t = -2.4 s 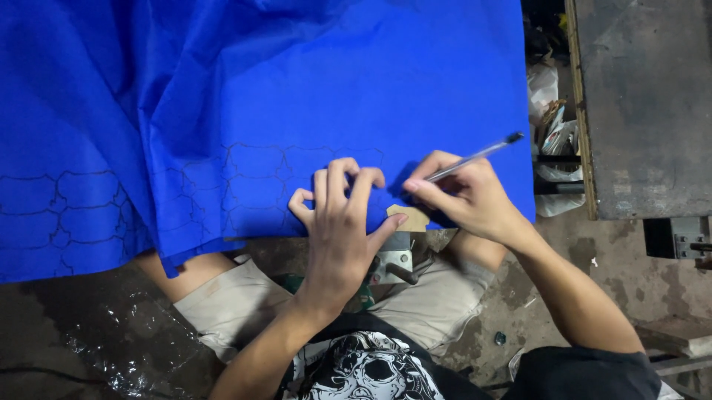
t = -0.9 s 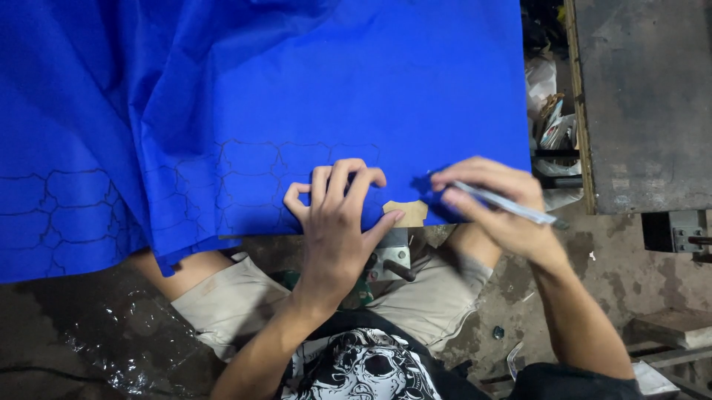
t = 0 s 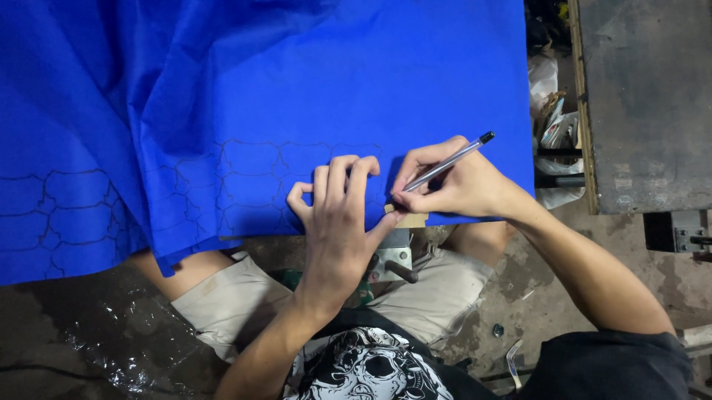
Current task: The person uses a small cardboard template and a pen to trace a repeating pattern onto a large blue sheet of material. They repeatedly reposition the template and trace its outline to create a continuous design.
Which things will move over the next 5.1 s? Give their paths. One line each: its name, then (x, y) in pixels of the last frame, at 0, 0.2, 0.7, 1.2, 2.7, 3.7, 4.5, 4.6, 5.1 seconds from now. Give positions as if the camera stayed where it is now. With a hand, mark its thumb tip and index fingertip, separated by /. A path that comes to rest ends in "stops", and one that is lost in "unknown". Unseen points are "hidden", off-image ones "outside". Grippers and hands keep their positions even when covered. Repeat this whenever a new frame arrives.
clear ballpoint pen with black end: (443, 167) (442, 164) (447, 165) (472, 164) (467, 183) (474, 184) (472, 184) (479, 183) (481, 180)
left hand: (406, 214)/(382, 172) (413, 212)/(381, 171) (409, 212)/(382, 172) (408, 214)/(388, 188) (412, 212)/(393, 219) stops
right hand: (394, 202)/(395, 197) (393, 200)/(395, 197) (395, 200)/(398, 195) (421, 190)/(425, 180) (416, 204)/(424, 209) (425, 204)/(433, 208) (423, 207)/(432, 209) (434, 206)/(443, 209) (433, 204)/(447, 208)

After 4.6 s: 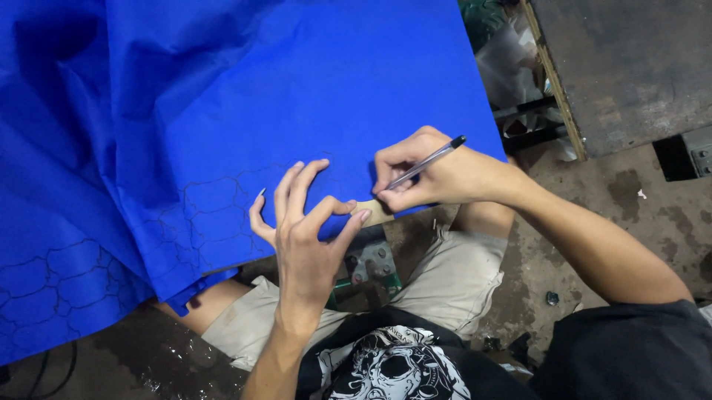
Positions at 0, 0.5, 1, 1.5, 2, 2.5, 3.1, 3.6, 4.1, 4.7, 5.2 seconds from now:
small cardboard template: (372, 212) (373, 212) (375, 211) (375, 211) (377, 209) (372, 196) (356, 178) (354, 182) stops
clear ballpoint pen with black end: (421, 167) (421, 163) (433, 157) (438, 158) (455, 150) (451, 190) (432, 174) (430, 180) (434, 177) stops
left hand: (364, 214)/(352, 221) (367, 211)/(353, 222) (366, 211)/(355, 223) (367, 211)/(354, 224) (369, 211)/(355, 218) (363, 194)/(356, 193) (350, 175)/(345, 172) (351, 199)/(343, 172) (351, 198)/(336, 175) (348, 198)/(338, 185) (349, 195)/(340, 184)
right hand: (382, 200)/(391, 201) (380, 198)/(395, 199) (393, 193)/(408, 191) (394, 193)/(411, 190) (405, 155)/(394, 157) (402, 203)/(393, 184) (376, 187)/(374, 167) stops

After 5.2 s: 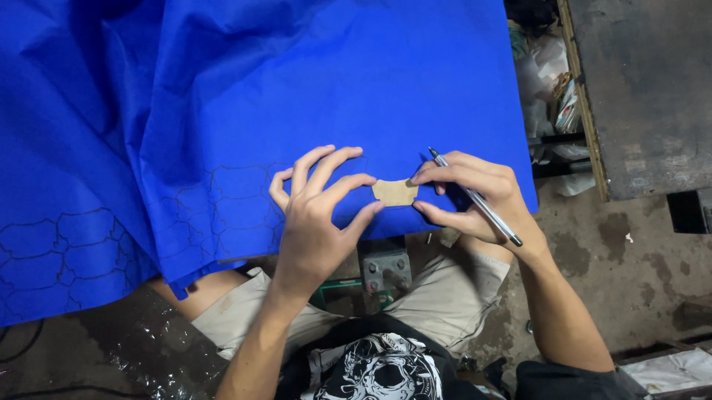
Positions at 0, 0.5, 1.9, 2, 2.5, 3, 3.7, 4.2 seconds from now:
clear ballpoint pen with black end: (475, 197) (476, 196) (473, 198) (473, 199) (472, 199) (472, 199) (474, 199) (490, 189)
right hand: (414, 204)/(415, 183) (414, 206)/(415, 183) (411, 207)/(413, 186) (411, 208)/(414, 184) (411, 208)/(413, 185) (410, 208)/(412, 185) (413, 205)/(413, 186) (424, 187)/(425, 176)

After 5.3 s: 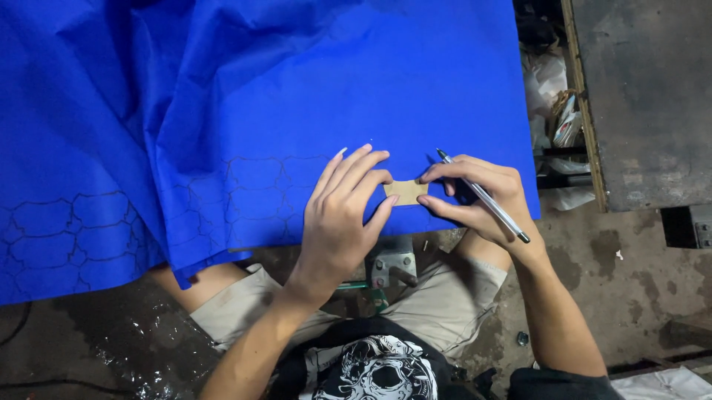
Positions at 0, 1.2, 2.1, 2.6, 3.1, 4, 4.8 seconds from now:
small cardboard template: (406, 192) (416, 192) (420, 190) stops
clear ballpoint pen with black end: (483, 196) (511, 203) (498, 202) stops
left hand: (396, 195)/(390, 182) (423, 199)/(425, 200) (426, 197)/(426, 199) (427, 197)/(431, 197) stops
right hand: (420, 198)/(424, 178) (449, 199)/(459, 196) (441, 198)/(458, 204) (442, 198)/(463, 206) (442, 195)/(464, 207) (446, 189)/(466, 199) (449, 187)/(470, 201)

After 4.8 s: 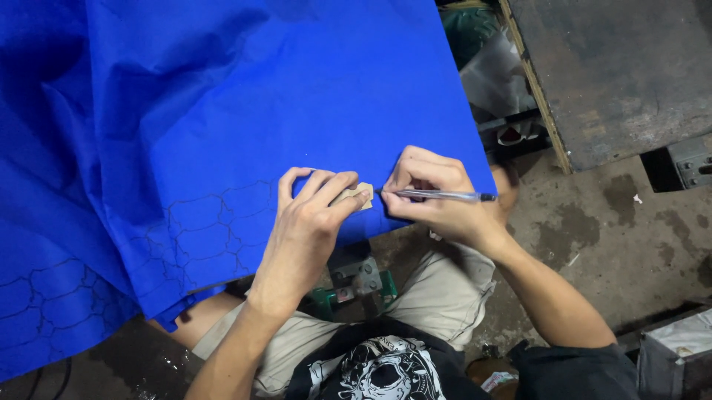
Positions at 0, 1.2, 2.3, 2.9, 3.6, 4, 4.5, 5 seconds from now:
clear ballpoint pen with black end: (436, 194) (432, 196) (421, 174) (423, 174) (427, 178) (429, 178) (426, 212) (386, 219)
left hand: (354, 206)/(368, 200) (355, 204)/(365, 201) (350, 202)/(362, 193) (348, 204)/(362, 194) (347, 205)/(362, 193) (354, 203)/(359, 202) (354, 196)/(355, 197) (346, 202)/(353, 197)
right hand: (380, 189)/(403, 199) (373, 187)/(400, 197) (365, 181)/(383, 183) (363, 183)/(387, 185) (364, 186)/(389, 189) (367, 184)/(388, 185) (363, 222)/(371, 216) (323, 219)/(340, 220)

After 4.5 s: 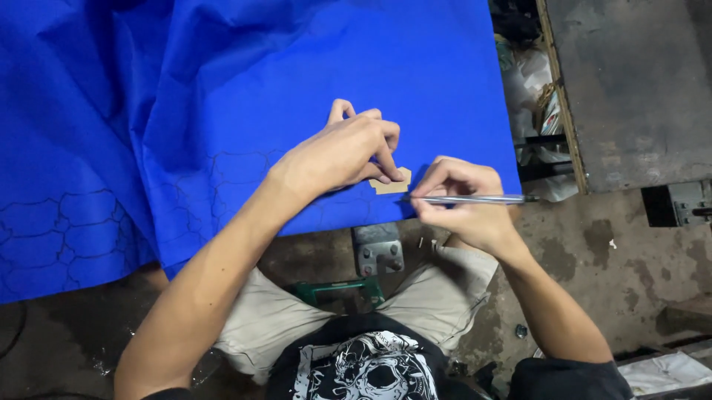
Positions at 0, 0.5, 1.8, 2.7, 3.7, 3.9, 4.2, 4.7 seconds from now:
clear ballpoint pen with black end: (472, 199) (434, 199) (426, 194) (429, 190) (427, 193) (427, 195) (426, 198) (482, 172)
right hand: (408, 201)/(417, 196) (371, 191)/(388, 194) (364, 190)/(387, 196) (366, 192)/(392, 196) (365, 191)/(391, 195) (365, 197)/(390, 199) (364, 198)/(389, 201) (427, 150)/(441, 152)

